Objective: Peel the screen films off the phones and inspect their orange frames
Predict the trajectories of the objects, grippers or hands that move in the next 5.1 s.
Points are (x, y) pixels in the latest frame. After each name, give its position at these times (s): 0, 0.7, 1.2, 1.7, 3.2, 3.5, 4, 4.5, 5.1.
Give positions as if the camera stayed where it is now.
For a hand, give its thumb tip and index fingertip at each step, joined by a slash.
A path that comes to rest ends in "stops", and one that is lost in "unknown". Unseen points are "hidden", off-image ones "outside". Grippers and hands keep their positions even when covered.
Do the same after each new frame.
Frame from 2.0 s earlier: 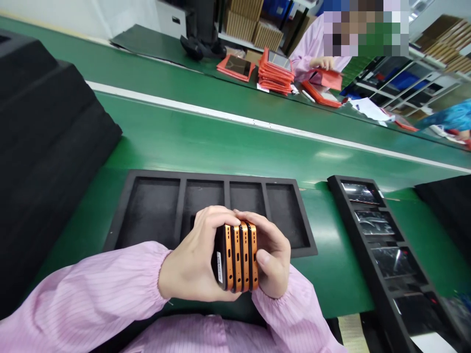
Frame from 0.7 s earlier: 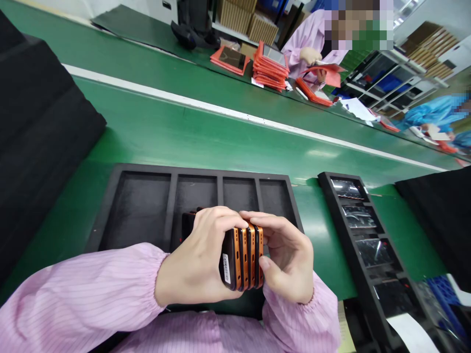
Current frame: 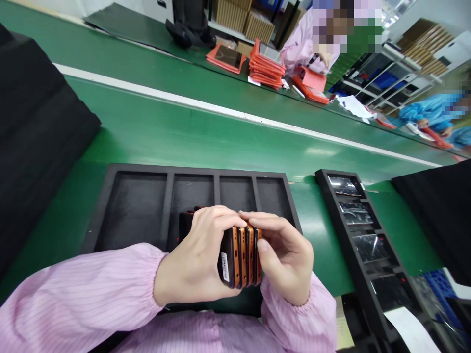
stack of orange-framed phones: (239, 256) (236, 257) (236, 257) (236, 256) (235, 258) (234, 257) (230, 254) (226, 256) (227, 257)
left hand: (239, 269)/(247, 224) (235, 269)/(242, 225) (236, 270)/(241, 225) (235, 269)/(242, 225) (239, 273)/(242, 226) (238, 272)/(241, 226) (230, 276)/(238, 221) (226, 279)/(236, 223) (225, 282)/(236, 223)
right hand: (255, 239)/(251, 222) (249, 258)/(248, 221) (250, 264)/(246, 224) (252, 265)/(248, 223) (249, 259)/(245, 221) (253, 239)/(244, 218) (252, 234)/(244, 210) (247, 236)/(245, 214) (246, 235)/(245, 215)

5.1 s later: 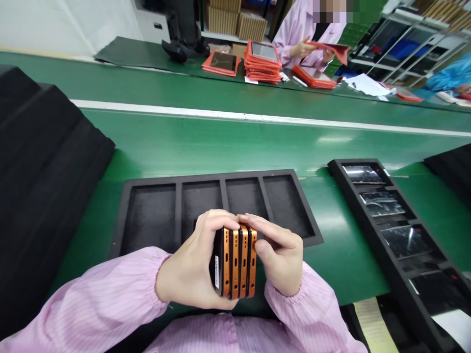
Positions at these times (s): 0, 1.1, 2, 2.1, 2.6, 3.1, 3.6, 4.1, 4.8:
stack of orange-framed phones: (233, 262) (232, 256) (231, 251) (231, 251) (232, 252) (230, 261) (230, 252) (227, 261) (223, 265)
left hand: (236, 287)/(239, 228) (237, 292)/(235, 222) (236, 289)/(235, 218) (236, 289)/(236, 217) (237, 289)/(236, 218) (235, 308)/(223, 235) (239, 287)/(230, 202) (235, 299)/(235, 224) (223, 316)/(238, 231)
right hand: (250, 239)/(247, 218) (241, 309)/(245, 280) (230, 305)/(256, 223) (228, 303)/(251, 225) (229, 306)/(257, 221) (226, 303)/(249, 221) (230, 309)/(246, 213) (221, 317)/(247, 226) (209, 311)/(249, 235)

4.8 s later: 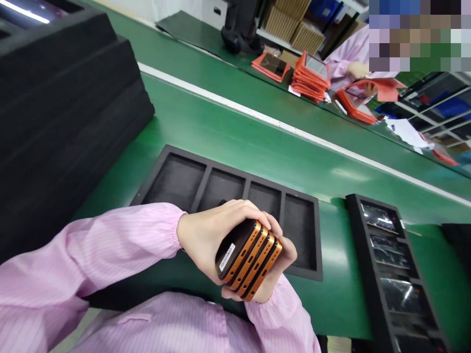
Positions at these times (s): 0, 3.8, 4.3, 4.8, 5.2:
stack of orange-framed phones: (248, 259) hidden (239, 215) (238, 238) (239, 237)
right hand: (226, 296)/(281, 240) (328, 335)/(330, 337) (346, 351)/(339, 350) unknown

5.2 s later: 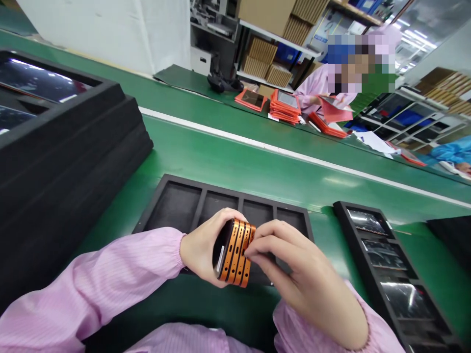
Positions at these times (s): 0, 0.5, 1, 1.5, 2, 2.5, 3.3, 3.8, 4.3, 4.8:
left hand: (231, 289)/(246, 223) (230, 304)/(248, 227) (231, 300)/(248, 225) (232, 292)/(248, 224) (231, 292)/(248, 224) (232, 291)/(247, 223) (233, 288)/(247, 223) stops
right hand: (257, 250)/(250, 256) (263, 251)/(256, 258) (262, 251)/(250, 254) (269, 247)/(248, 251) (265, 247)/(250, 251) (258, 245)/(251, 251) (257, 246)/(253, 253) (258, 246)/(252, 252) (259, 249)/(252, 253) (258, 226)/(260, 225)

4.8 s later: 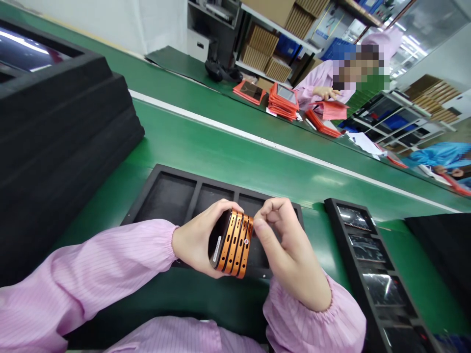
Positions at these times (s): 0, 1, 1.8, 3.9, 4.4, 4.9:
left hand: (229, 277)/(243, 214) (226, 266)/(240, 216) unknown
right hand: (256, 219)/(258, 218) (281, 294)/(292, 260) unknown

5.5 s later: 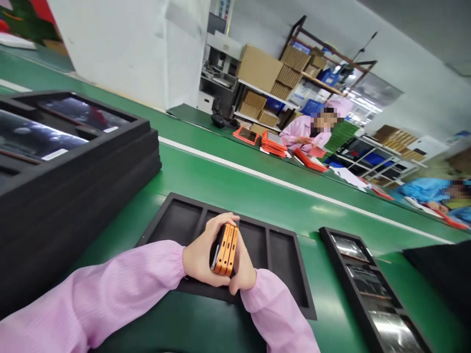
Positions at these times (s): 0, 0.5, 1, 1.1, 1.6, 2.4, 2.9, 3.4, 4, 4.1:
stack of orange-framed phones: (224, 249) (223, 276) (222, 265) (222, 260) (224, 259) (220, 279) (218, 239) (230, 243) (215, 250) (214, 250)
left hand: (229, 285)/(233, 226) (221, 310)/(235, 243) (224, 298)/(234, 234) (224, 293)/(233, 231) (225, 294)/(235, 231) (222, 315)/(234, 248) (225, 279)/(237, 292) (212, 245)/(241, 244) (218, 225)/(225, 209) (216, 232)/(225, 209)
right hand: (234, 303)/(225, 219) (201, 276)/(212, 242) (200, 279)/(210, 239) (201, 278)/(213, 237) (201, 276)/(214, 235) (201, 277)/(209, 246) (232, 231)/(222, 220) (229, 236)/(225, 226) (210, 245)/(221, 215) (217, 242)/(221, 216)

